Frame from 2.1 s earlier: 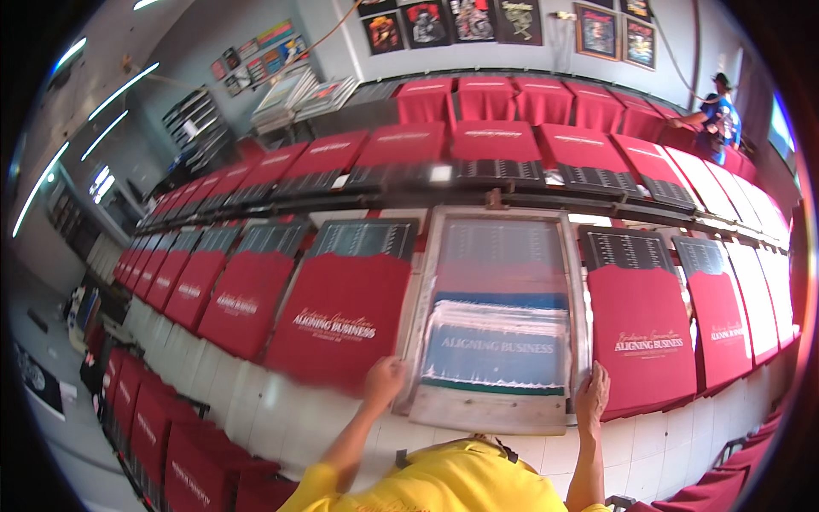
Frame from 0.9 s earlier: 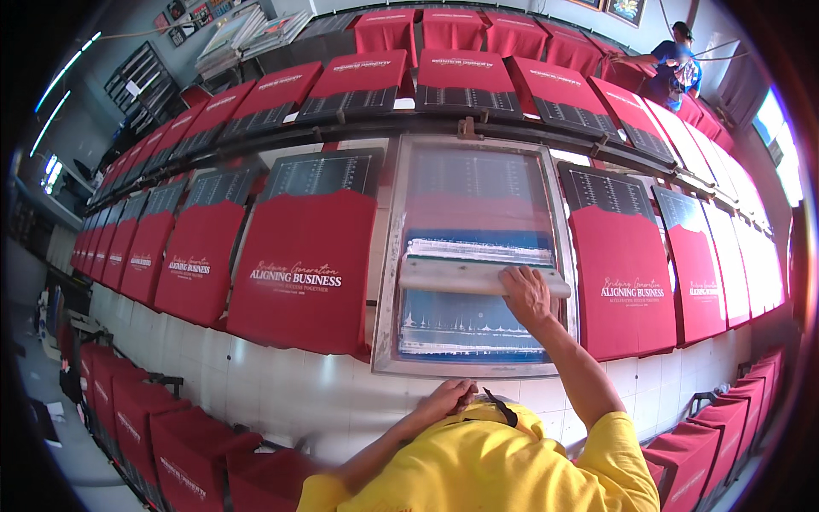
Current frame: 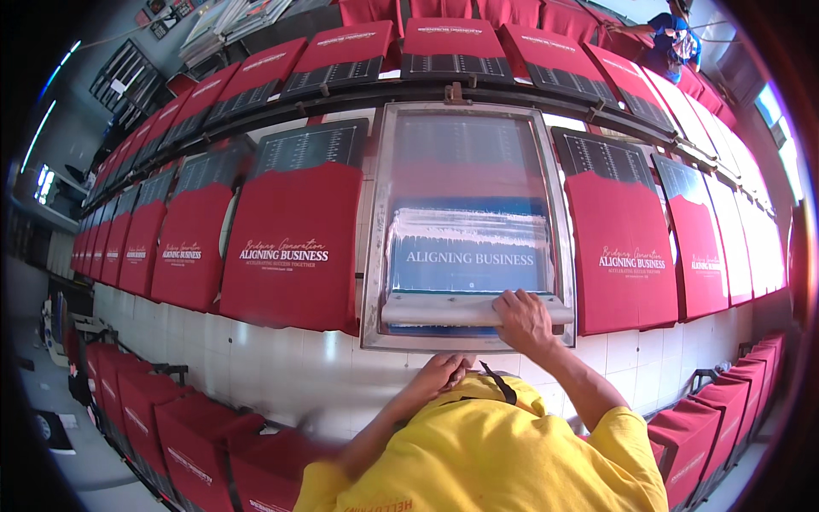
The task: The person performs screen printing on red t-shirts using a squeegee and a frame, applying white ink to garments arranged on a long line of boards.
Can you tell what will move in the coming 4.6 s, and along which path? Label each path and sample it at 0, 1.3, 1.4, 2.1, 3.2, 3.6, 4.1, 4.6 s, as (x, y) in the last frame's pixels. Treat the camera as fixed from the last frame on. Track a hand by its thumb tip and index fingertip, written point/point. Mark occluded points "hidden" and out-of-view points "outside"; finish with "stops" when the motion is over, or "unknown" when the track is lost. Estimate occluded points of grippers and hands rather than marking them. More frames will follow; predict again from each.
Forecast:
squeegee with green blade: (473, 310) (469, 311) (470, 302) (472, 312) (472, 310) (467, 333) stops
left hand: (461, 355)/(468, 367) (396, 313)/(408, 292) (396, 305)/(408, 284) (399, 310)/(408, 295) (393, 314)/(407, 296) (399, 347)/(409, 321) (354, 307)/(350, 299) (353, 297)/(355, 302)
right hand: (504, 318)/(502, 309) (542, 320)/(539, 306) (542, 313)/(539, 299) (547, 322)/(542, 307) (546, 323)/(543, 310) (515, 361)/(533, 327) (567, 316)/(570, 304) (564, 308)/(563, 297)

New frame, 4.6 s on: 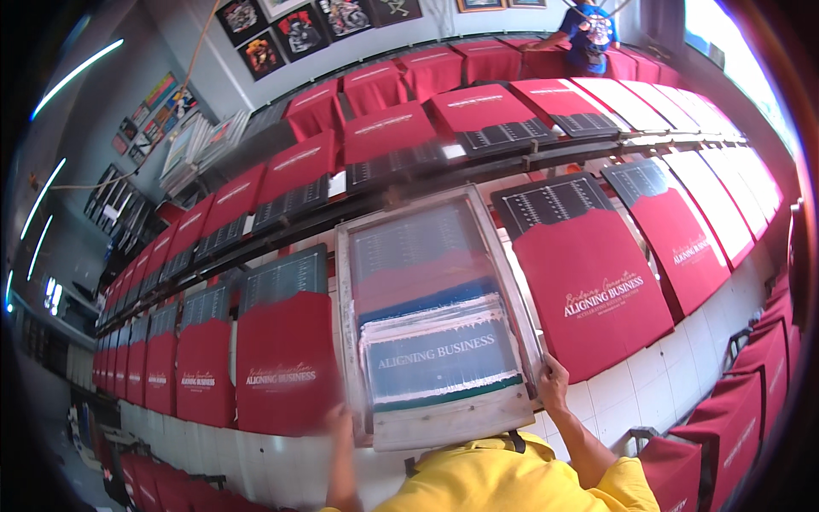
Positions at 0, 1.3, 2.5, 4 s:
metal screen printing frame: (429, 305) (586, 271) (580, 262) (590, 262)
squeegee with green blade: (453, 417) (453, 417) (453, 417) (609, 360)
left hand: (347, 405)/(351, 408) (524, 375)/(520, 378) (518, 365)/(514, 375) (568, 390)/(575, 366)
right hand: (546, 364)/(543, 354) (672, 307)/(669, 302) (660, 301)/(658, 296) (668, 335)/(665, 326)

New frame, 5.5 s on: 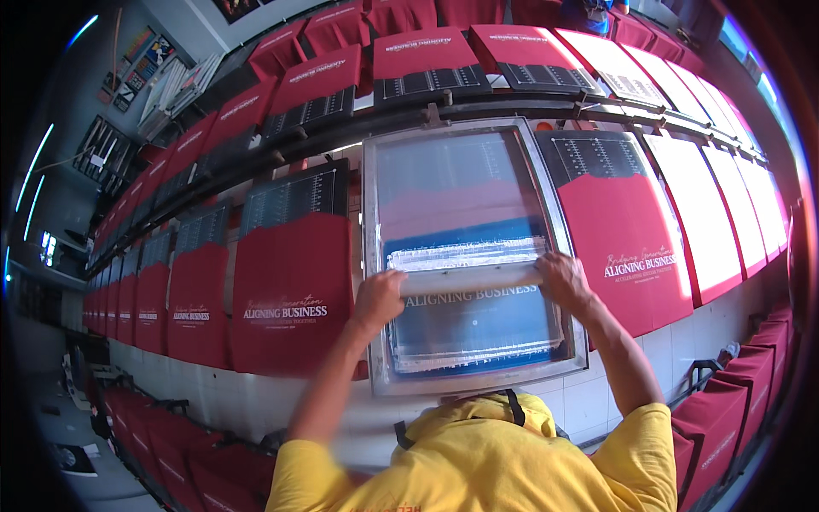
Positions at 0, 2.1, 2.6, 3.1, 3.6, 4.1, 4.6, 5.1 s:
metal screen printing frame: (466, 247) (456, 252) (454, 252) (457, 254) (460, 250) (463, 253) (462, 250) (539, 242)
squeegee with green blade: (470, 278) (475, 366) stops
right hand: (547, 278)/(541, 270) (585, 327)/(587, 309) (588, 322)/(590, 305) (590, 318)/(591, 302) (588, 321)/(588, 309) (587, 317)/(584, 312) (578, 317)/(576, 312) (637, 302)/(637, 294)

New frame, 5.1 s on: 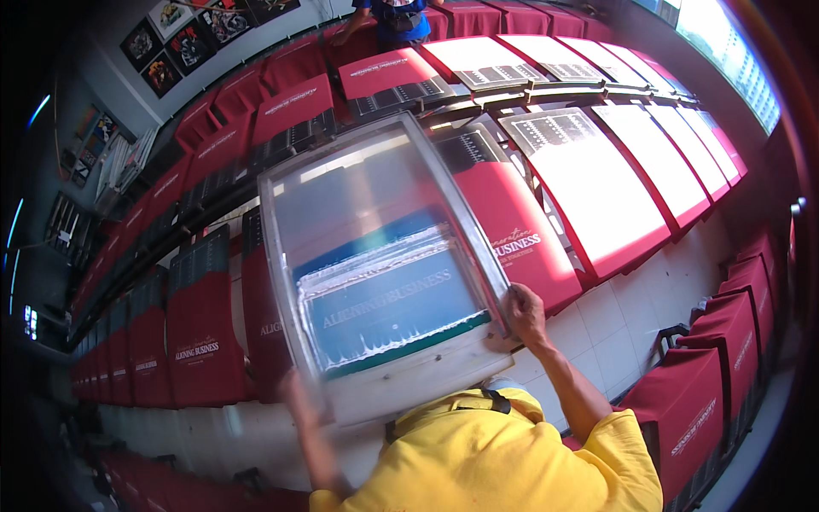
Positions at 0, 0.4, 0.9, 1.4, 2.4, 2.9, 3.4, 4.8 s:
metal screen printing frame: (374, 259) (457, 238) (457, 233) (459, 229) stops
squeegee with green blade: (416, 376) (416, 376) (416, 376) (416, 376) (416, 376) (501, 326) (505, 314) (474, 242)
left hand: (296, 367)/(301, 365) (381, 343)/(384, 348) (389, 329)/(389, 336) (389, 327)/(387, 327) (393, 326)/(394, 334) (391, 327)/(393, 332) (485, 371)/(493, 381) (509, 344)/(517, 358)
right hand: (512, 295)/(511, 286) (583, 275)/(578, 273) (580, 266)/(576, 268) (578, 260)/(575, 261) (582, 259)/(579, 256) (568, 284)/(564, 269) (545, 320)/(531, 304) (499, 233)/(496, 225)

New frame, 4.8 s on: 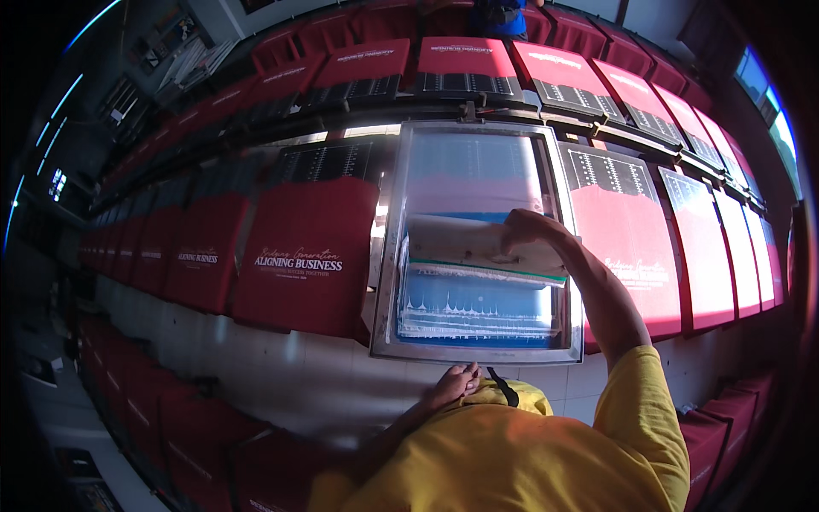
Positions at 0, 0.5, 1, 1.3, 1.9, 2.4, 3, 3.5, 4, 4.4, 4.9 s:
squeegee with green blade: (485, 248) (483, 321) (475, 319) (482, 304) (478, 309) (479, 274) (476, 290) (478, 267) (471, 346) (472, 351) (719, 379)
left hand: (475, 360)/(476, 377) (476, 369)/(477, 381) (408, 327)/(416, 310) (407, 307)/(413, 298) (404, 303)/(412, 295) (404, 272)/(414, 263) (403, 285)/(415, 275) (401, 269)/(414, 257) (397, 358)/(411, 337) (397, 348)/(394, 323) (366, 307)/(365, 313)
right hand: (507, 250)/(508, 240) (510, 333)/(505, 320) (539, 327)/(530, 309) (558, 312)/(556, 309) (549, 320)/(545, 305) (553, 287)/(550, 278) (549, 298)/(547, 288) (559, 278)/(555, 274) (529, 373)/(542, 344) (558, 345)/(569, 325) (577, 319)/(576, 311)

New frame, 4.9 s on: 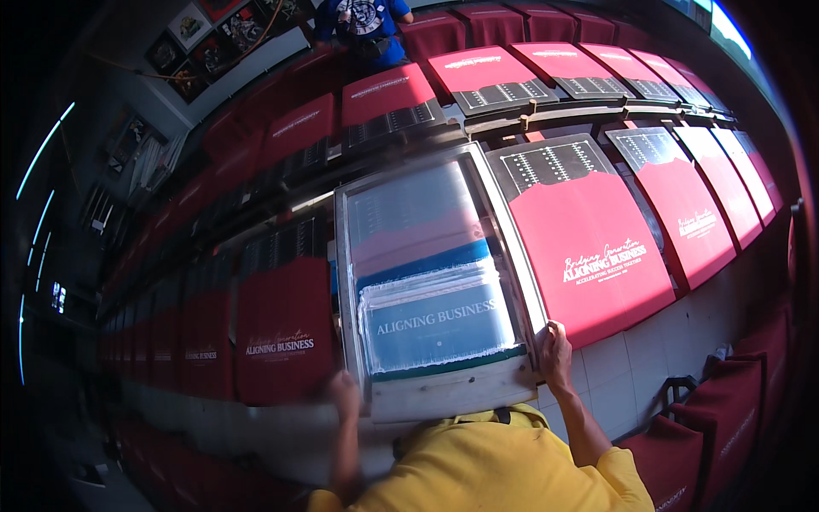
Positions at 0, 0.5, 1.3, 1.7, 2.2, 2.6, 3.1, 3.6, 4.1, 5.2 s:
metal screen printing frame: (425, 271) (429, 272) (573, 247) (662, 238) (694, 254) (693, 251) (678, 240) (672, 238) (656, 219) (572, 237)
left hand: (346, 371)/(349, 375) (341, 366)/(348, 375) (499, 358)/(502, 367) (608, 319)/(594, 315) (666, 317)/(651, 310) (664, 333)/(655, 336) (573, 306)/(562, 286) (637, 324)/(629, 322) (625, 299)/(612, 297) (514, 331)/(508, 325)
right hand: (552, 331)/(550, 323) (551, 328)/(550, 321) (671, 300)/(668, 291) (728, 315)/(724, 307) (745, 336)/(742, 329) (749, 324)/(746, 315) (748, 309)/(745, 300) (744, 305)/(741, 298) (724, 281)/(721, 274) (666, 277)/(663, 269)

